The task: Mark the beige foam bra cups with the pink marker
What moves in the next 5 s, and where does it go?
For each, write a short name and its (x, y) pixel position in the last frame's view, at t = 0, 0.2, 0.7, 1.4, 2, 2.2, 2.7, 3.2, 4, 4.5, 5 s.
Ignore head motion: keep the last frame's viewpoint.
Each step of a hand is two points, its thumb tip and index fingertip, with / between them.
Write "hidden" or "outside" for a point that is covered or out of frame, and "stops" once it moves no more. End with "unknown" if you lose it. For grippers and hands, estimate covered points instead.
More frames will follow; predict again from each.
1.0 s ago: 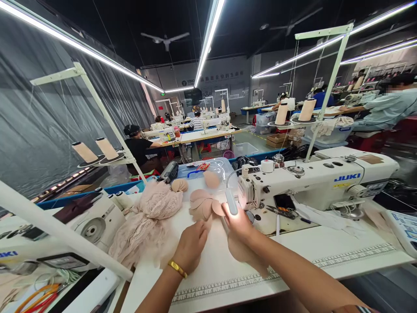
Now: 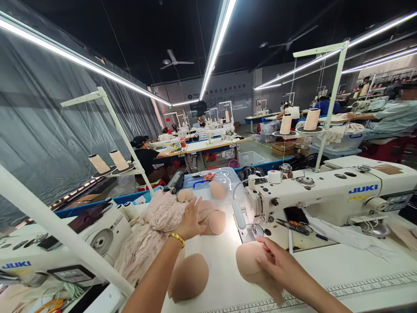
beige foam bra cup: (214, 221) (214, 221) (212, 220) (233, 260) (253, 255) (250, 253) (255, 255) hidden hidden hidden hidden
beige foam bra cup: hidden hidden hidden (219, 270) (219, 262) (221, 265) (224, 268) (253, 263) (253, 254) stops
beige foam bra cup: hidden hidden hidden hidden (228, 282) (234, 284) (223, 276) (194, 262) (198, 261) stops
left hand: (203, 227)/(204, 202) (205, 215)/(205, 199) (204, 206)/(201, 206) (222, 261)/(219, 245) (212, 253)/(213, 248) (214, 257)/(216, 251) (213, 262)/(215, 260) (185, 251)/(185, 250) (204, 233)/(201, 221) unknown
right hand: (256, 257)/(253, 241) (262, 253)/(256, 239) (267, 252)/(262, 246) (245, 257)/(234, 254) (262, 256)/(260, 255) (255, 262)/(250, 257) (234, 275)/(239, 284) (252, 252)/(251, 255) (271, 264)/(260, 251) unknown

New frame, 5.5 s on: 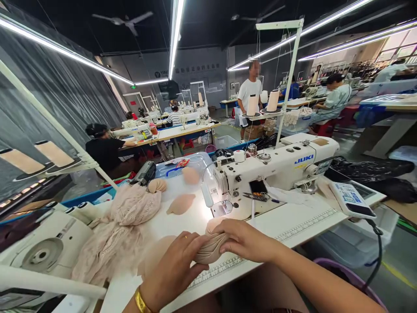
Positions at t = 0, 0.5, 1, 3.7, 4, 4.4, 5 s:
beige foam bra cup: (210, 244) (212, 240) (213, 236) (216, 230) (215, 242) (216, 248) (226, 228)
beige foam bra cup: (209, 255) (215, 252) (214, 248) hidden hidden (211, 257) (163, 239)
left hand: (201, 264)/(209, 237) (198, 253)/(198, 240) (188, 248)/(193, 242) (209, 256)/(208, 239) (201, 250)/(194, 236) (189, 240)/(191, 241) (146, 246)/(140, 252)
right hand: (217, 251)/(211, 235) (228, 233)/(227, 232) (230, 223)/(230, 224) (229, 237)/(230, 234) (228, 242)/(228, 240) (226, 244)/(224, 244) (234, 220)/(235, 217)

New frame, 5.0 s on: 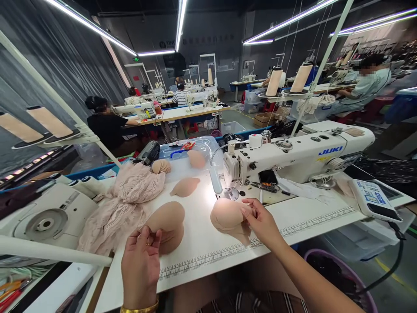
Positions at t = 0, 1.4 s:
beige foam bra cup: (166, 218) (164, 235)
left hand: (148, 225)/(142, 230) (174, 193)/(171, 193)

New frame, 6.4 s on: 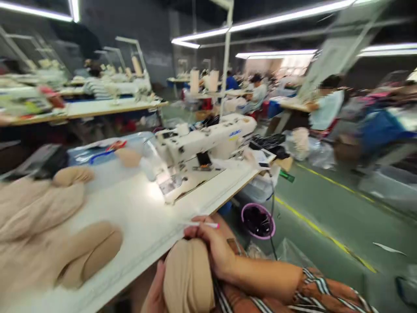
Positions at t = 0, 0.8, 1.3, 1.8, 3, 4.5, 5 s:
white marker with pink end: (201, 224) (194, 213) (192, 220) (198, 232) (195, 216) (180, 220) (189, 226)
stack of beige foam bra cups: (188, 275) (188, 262) (195, 268) (177, 261) (175, 262) (175, 256) (164, 250)
left hand: (173, 248)/(183, 234) (164, 258)/(167, 236) (174, 254)/(190, 243) (147, 259)/(170, 237) (145, 259)/(163, 236) (145, 250)/(171, 229) (127, 259)/(153, 228)
right hand: (197, 224)/(191, 225) (194, 212)/(189, 213) (197, 216)/(189, 222) (189, 244)/(185, 236) (190, 230)/(186, 224) (188, 239)/(175, 217) (187, 245)/(179, 235)

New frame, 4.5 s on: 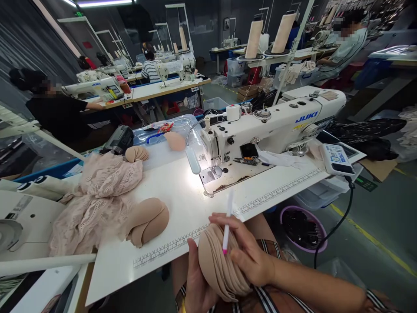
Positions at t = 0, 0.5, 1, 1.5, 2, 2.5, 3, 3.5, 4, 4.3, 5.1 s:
white marker with pink end: (227, 223) (234, 228) (232, 229) (254, 203) (242, 207) (244, 207) (241, 213) (239, 213) (239, 218) (236, 220) (240, 220)
stack of beige foam bra cups: (220, 261) (208, 244) (211, 252) (208, 263) stops
left hand: (190, 237)/(215, 225) (175, 237)/(197, 217) (186, 244)/(195, 222) (184, 278)/(191, 235) (187, 275)/(192, 235) (190, 278)/(193, 236) (191, 280)/(193, 236) (193, 282)/(193, 236) (190, 283)/(190, 238) (194, 280)/(193, 237) (193, 281)/(190, 237)
right hand: (237, 251)/(222, 218) (230, 247)/(225, 237) (227, 262)/(220, 229) (249, 201)/(243, 207) (237, 201)/(237, 214) (239, 200)/(238, 212) (235, 208)/(235, 220) (233, 209)/(232, 221) (231, 215)/(231, 226) (228, 217)/(228, 230) (230, 219)/(230, 231)

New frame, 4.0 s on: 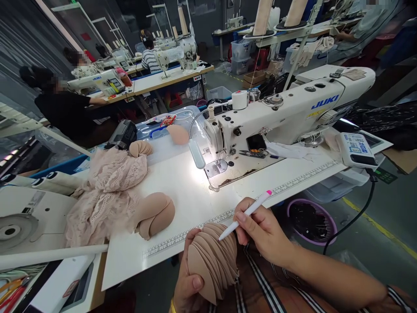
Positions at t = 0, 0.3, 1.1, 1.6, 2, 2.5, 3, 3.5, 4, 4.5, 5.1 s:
white marker with pink end: (246, 215) (243, 217) (247, 217) (243, 214) (241, 216) (254, 224) (250, 226) (244, 224) (243, 226) (236, 220) (241, 215)
stack of beige foam bra cups: (212, 260) (214, 260) (213, 259) (214, 259) (214, 261) (210, 254) (206, 247) (204, 246) (205, 247) (207, 250) (209, 251)
left hand: (196, 279)/(195, 232) (200, 276)/(198, 231) (199, 276)/(195, 231) (201, 279)/(200, 233) (199, 284)/(199, 234) (193, 270)/(191, 232) (196, 264)/(185, 228) (197, 260)/(185, 229) (197, 262)/(186, 231) (199, 269)/(189, 232) (200, 273)/(191, 231)
right hand: (238, 211)/(237, 223) (234, 214)/(234, 227) (236, 216)/(236, 228) (234, 212)/(235, 223) (232, 214)/(233, 225) (244, 226)/(236, 229) (239, 227)/(230, 227) (237, 223)/(228, 227) (236, 225)/(226, 233) (230, 216)/(227, 229) (234, 213)/(228, 224)

